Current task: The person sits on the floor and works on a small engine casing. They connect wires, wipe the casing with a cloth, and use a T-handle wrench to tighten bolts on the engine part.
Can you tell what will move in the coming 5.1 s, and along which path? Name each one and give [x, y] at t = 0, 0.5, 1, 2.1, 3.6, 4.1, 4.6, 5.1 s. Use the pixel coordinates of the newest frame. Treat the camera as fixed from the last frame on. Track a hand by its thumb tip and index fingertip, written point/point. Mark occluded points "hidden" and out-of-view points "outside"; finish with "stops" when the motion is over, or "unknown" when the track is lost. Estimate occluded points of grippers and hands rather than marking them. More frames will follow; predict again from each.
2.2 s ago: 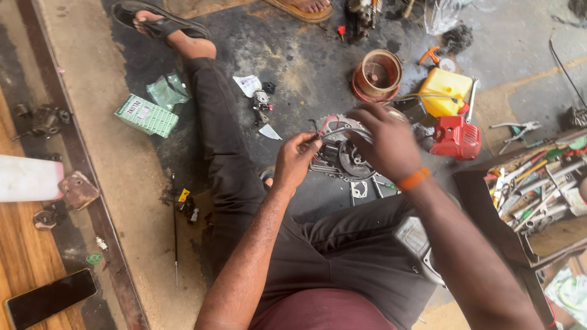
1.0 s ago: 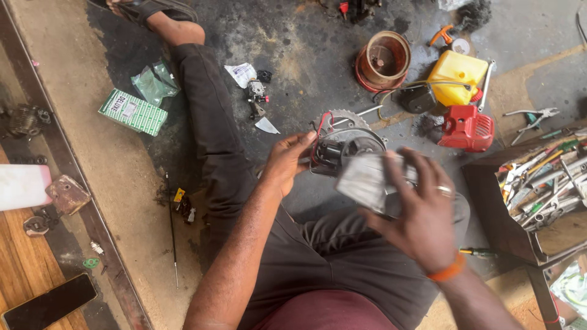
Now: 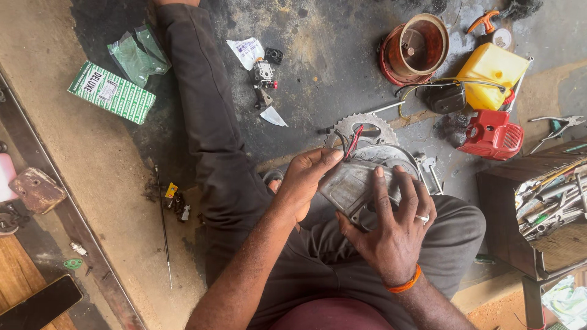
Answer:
grey metal engine cover: [361, 191] [365, 195] [362, 188] [364, 188] [391, 235] [425, 252] [417, 239] [423, 251]
small engine block with wires: [381, 158] [385, 159] [383, 156] [358, 150] [362, 156] hidden hidden hidden
left hand: [336, 158]/[345, 162] [336, 153]/[344, 159] [336, 156]/[344, 158] [346, 162]/[340, 152] [360, 208]/[328, 146] [363, 207]/[369, 152] [356, 201]/[362, 146] [356, 196]/[324, 159]
right hand: [339, 220]/[378, 175] [340, 216]/[382, 171] [341, 213]/[377, 169] [359, 210]/[376, 146] [372, 213]/[370, 145] [385, 221]/[386, 154] [380, 224]/[383, 152] [376, 218]/[390, 146]

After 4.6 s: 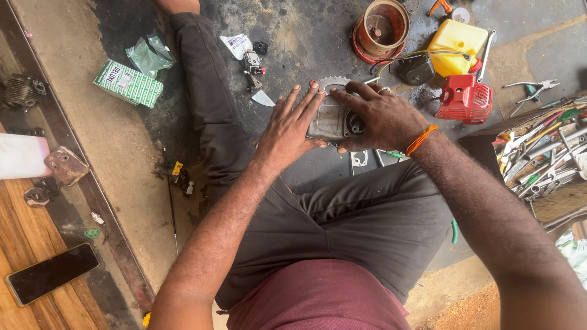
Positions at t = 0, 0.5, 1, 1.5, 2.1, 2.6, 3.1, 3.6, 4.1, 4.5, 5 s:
grey metal engine cover: [338, 119] [336, 117] [336, 114] [329, 113] [390, 133] [378, 155] [373, 158] [370, 160] [359, 176] [342, 198] [365, 192]
small engine block with wires: hidden hidden hidden hidden [365, 138] [344, 158] [340, 159] [339, 161] [324, 168] [308, 185] [332, 184]
left hand: [325, 150]/[320, 93] [325, 145]/[299, 120] [326, 141]/[314, 131] [317, 133]/[311, 124] [348, 131]/[339, 117] [347, 144]/[349, 139] [339, 146]/[345, 142] [339, 147]/[342, 142] [326, 169]/[335, 152] [310, 186]/[324, 166] [333, 181]/[342, 171]
right hand: [338, 155]/[333, 89] [336, 152]/[339, 84] [330, 148]/[346, 82] [323, 141]/[332, 85] [373, 134]/[396, 92] [368, 148]/[372, 110] [364, 148]/[381, 116] [363, 151]/[379, 120] [362, 183]/[384, 129] [357, 196]/[366, 156] [393, 173]/[379, 148]

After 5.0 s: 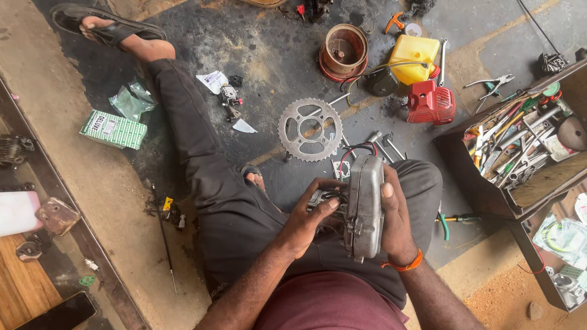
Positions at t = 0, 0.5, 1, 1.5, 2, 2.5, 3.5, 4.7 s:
grey metal engine cover: [366, 207] [374, 206] [357, 239] [379, 238] [371, 249] [360, 244] [359, 254] [347, 243]
small engine block with wires: [334, 204] [339, 205] [330, 216] [384, 205] [383, 215] [379, 213] [371, 220] [367, 213]
left hand: [335, 201]/[341, 189] [341, 202]/[344, 188] [342, 239]/[339, 187] [388, 219]/[390, 205] [372, 257]/[379, 230] [370, 253]/[362, 219] [357, 268]/[349, 231] [339, 250]/[332, 223]
right hand: [390, 186]/[371, 163] [396, 184]/[370, 163] [361, 246]/[375, 196] [373, 246]/[416, 210] [358, 257]/[396, 227] [358, 256]/[392, 225] [390, 273]/[391, 236] [381, 263]/[386, 226]

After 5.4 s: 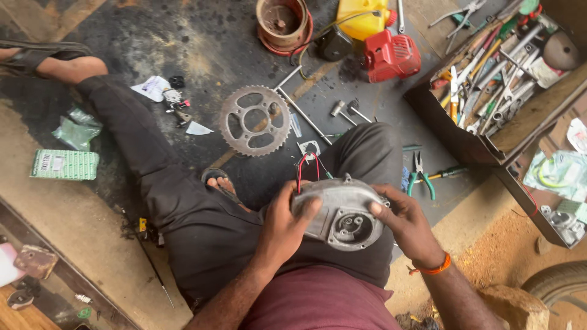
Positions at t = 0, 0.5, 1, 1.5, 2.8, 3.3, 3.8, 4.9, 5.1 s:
grey metal engine cover: [339, 215] [272, 133] [250, 120] [253, 116] [228, 112] stops
small engine block with wires: [321, 185] [294, 159] [272, 136] [277, 140] hidden [363, 184] hidden hidden hidden
metal bracket: [182, 117] [182, 117] [182, 117] [182, 117] [182, 117] [182, 117] [221, 151] [189, 194] [140, 173]
left hand: [320, 203]/[310, 187] [251, 98]/[253, 120] [233, 87]/[239, 109] [231, 84]/[235, 109] [310, 152]/[300, 163] [278, 256]/[225, 263] [227, 149]/[218, 151] [181, 203]/[189, 190] [99, 164]/[137, 159]
right hand: [370, 208]/[361, 195] [296, 89]/[295, 107] [268, 76]/[278, 93] [277, 70]/[291, 96] [362, 142]/[346, 110] [462, 171]/[466, 150] [446, 215]/[476, 193] [365, 219]/[380, 190] [331, 217]/[344, 182]

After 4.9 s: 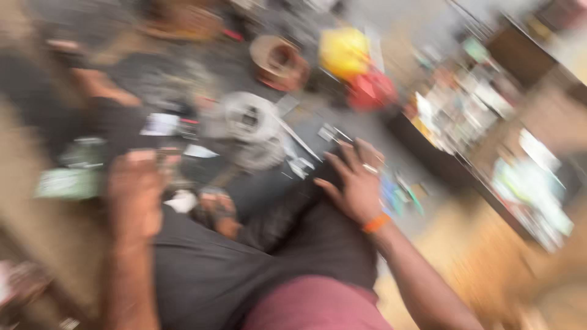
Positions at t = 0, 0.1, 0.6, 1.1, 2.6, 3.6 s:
metal bracket: [165, 165] [123, 151] [165, 158] hidden [175, 180] [156, 133]
blue cloth: [390, 194] [390, 194] [353, 157] [246, 162] [244, 156] [225, 176]
left hand: [157, 171]/[165, 164] [89, 143]/[124, 144] [141, 140]/[162, 146] [228, 150]/[236, 155] [208, 154]/[238, 151] [198, 152]/[218, 143]
right hand: [322, 188]/[333, 162] [287, 178]/[296, 147] [350, 165]/[351, 147] [270, 166]/[266, 151] [253, 168]/[247, 153] [248, 195]/[236, 171]

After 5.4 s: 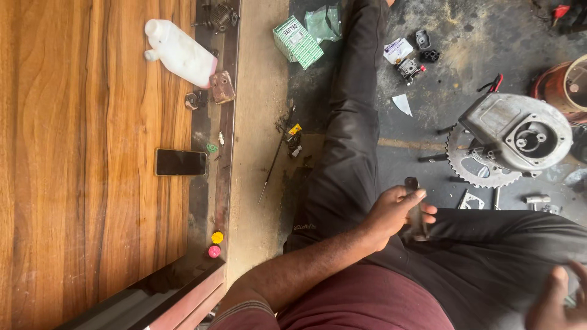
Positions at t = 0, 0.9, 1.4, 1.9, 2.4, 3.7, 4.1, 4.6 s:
metal bracket: [415, 211] [494, 233] [508, 242] [501, 237] [501, 237] [513, 271] [448, 278] [448, 278]
blue cloth: hidden hidden hidden hidden hidden hidden outside [515, 290]
small bolts: hidden hidden hidden hidden [305, 161] [367, 164] [371, 233] [447, 215]
left hand: [420, 191]/[424, 198] [285, 148]/[284, 146] [293, 154]/[287, 147] [291, 157]/[285, 151] [310, 161]/[301, 158] [355, 132]/[391, 139] [371, 183]/[409, 207] [445, 150]/[505, 195]

